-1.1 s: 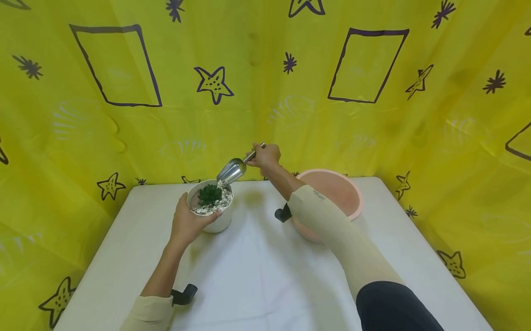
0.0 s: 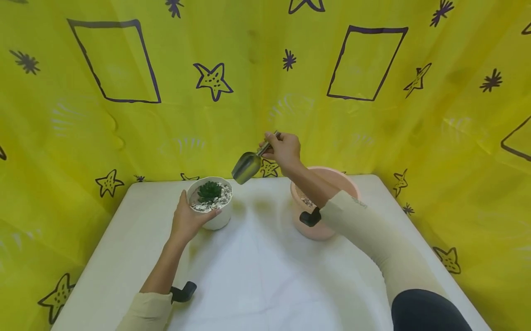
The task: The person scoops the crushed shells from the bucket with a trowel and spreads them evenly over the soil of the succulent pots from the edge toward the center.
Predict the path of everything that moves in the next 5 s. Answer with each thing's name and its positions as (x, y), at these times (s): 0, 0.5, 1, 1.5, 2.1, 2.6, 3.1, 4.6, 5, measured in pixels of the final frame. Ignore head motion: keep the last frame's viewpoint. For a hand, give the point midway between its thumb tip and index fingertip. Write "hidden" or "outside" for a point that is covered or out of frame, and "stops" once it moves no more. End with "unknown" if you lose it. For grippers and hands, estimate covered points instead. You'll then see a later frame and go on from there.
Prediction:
metal scoop trowel: (248, 165) (296, 160) (317, 162) (321, 169) (322, 178) (322, 181) (320, 188) (317, 197) (317, 197)
left hand: (203, 201) (214, 189) (243, 185) (274, 185) (297, 195) (301, 197) (304, 197) (311, 197) (310, 197)
right hand: (269, 136) (325, 131) (347, 136) (347, 141) (337, 150) (335, 156) (329, 166) (325, 173) (327, 174)

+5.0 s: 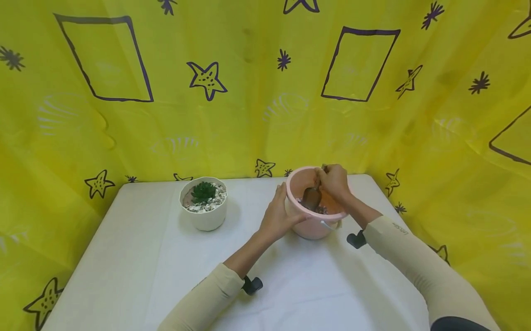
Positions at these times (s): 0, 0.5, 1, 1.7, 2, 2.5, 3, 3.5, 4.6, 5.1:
right hand: (321, 174) (320, 184) (316, 187) (318, 185) (319, 184) (321, 181) (323, 177) (327, 174) (332, 170) (337, 169)

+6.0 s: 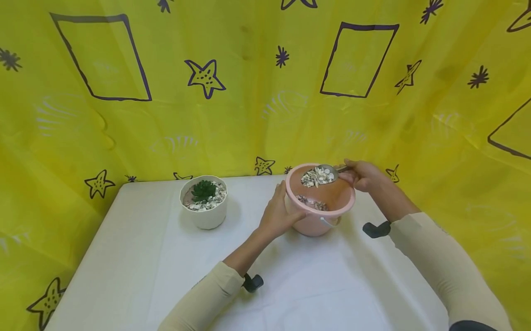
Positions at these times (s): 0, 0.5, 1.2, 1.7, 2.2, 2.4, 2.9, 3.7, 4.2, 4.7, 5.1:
metal scoop trowel: (321, 175) (322, 175) (310, 168) (297, 164) (282, 160) (274, 159) (254, 159) (238, 165) (232, 166) (228, 168) (233, 166)
left hand: (304, 194) (305, 194) (297, 196) (285, 193) (268, 189) (264, 187) (243, 183) (209, 191) unknown
right hand: (347, 161) (349, 160) (336, 156) (321, 151) (306, 146) (299, 144) (281, 143) (265, 146) (258, 146) (254, 148) (259, 147)

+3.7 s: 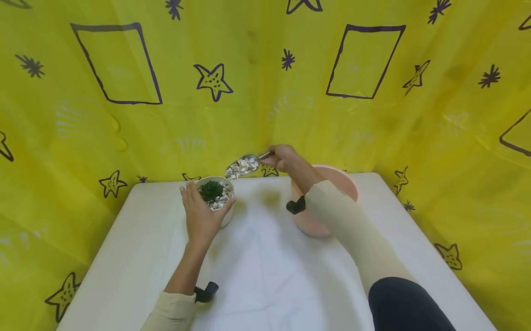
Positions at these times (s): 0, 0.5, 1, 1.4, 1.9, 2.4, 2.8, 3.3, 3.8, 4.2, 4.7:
right hand: (272, 147) (265, 148) (260, 149) (266, 148) (270, 147) stops

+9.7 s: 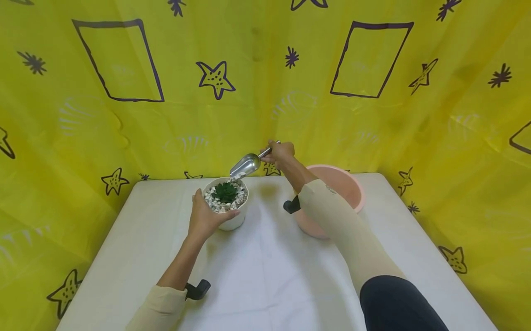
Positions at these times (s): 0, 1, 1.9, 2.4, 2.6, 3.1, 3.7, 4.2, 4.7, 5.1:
metal scoop trowel: (246, 165) (242, 164) (251, 155) (300, 153) (312, 156) (320, 170) (317, 185) (319, 192) stops
left hand: (222, 200) (223, 198) (221, 198) (224, 192) (234, 188) (267, 188) (291, 194) (303, 198) (308, 197) (308, 197)
right hand: (273, 143) (267, 139) (276, 125) (327, 123) (341, 128) (343, 141) (329, 156) (326, 168) (327, 170) (328, 173)

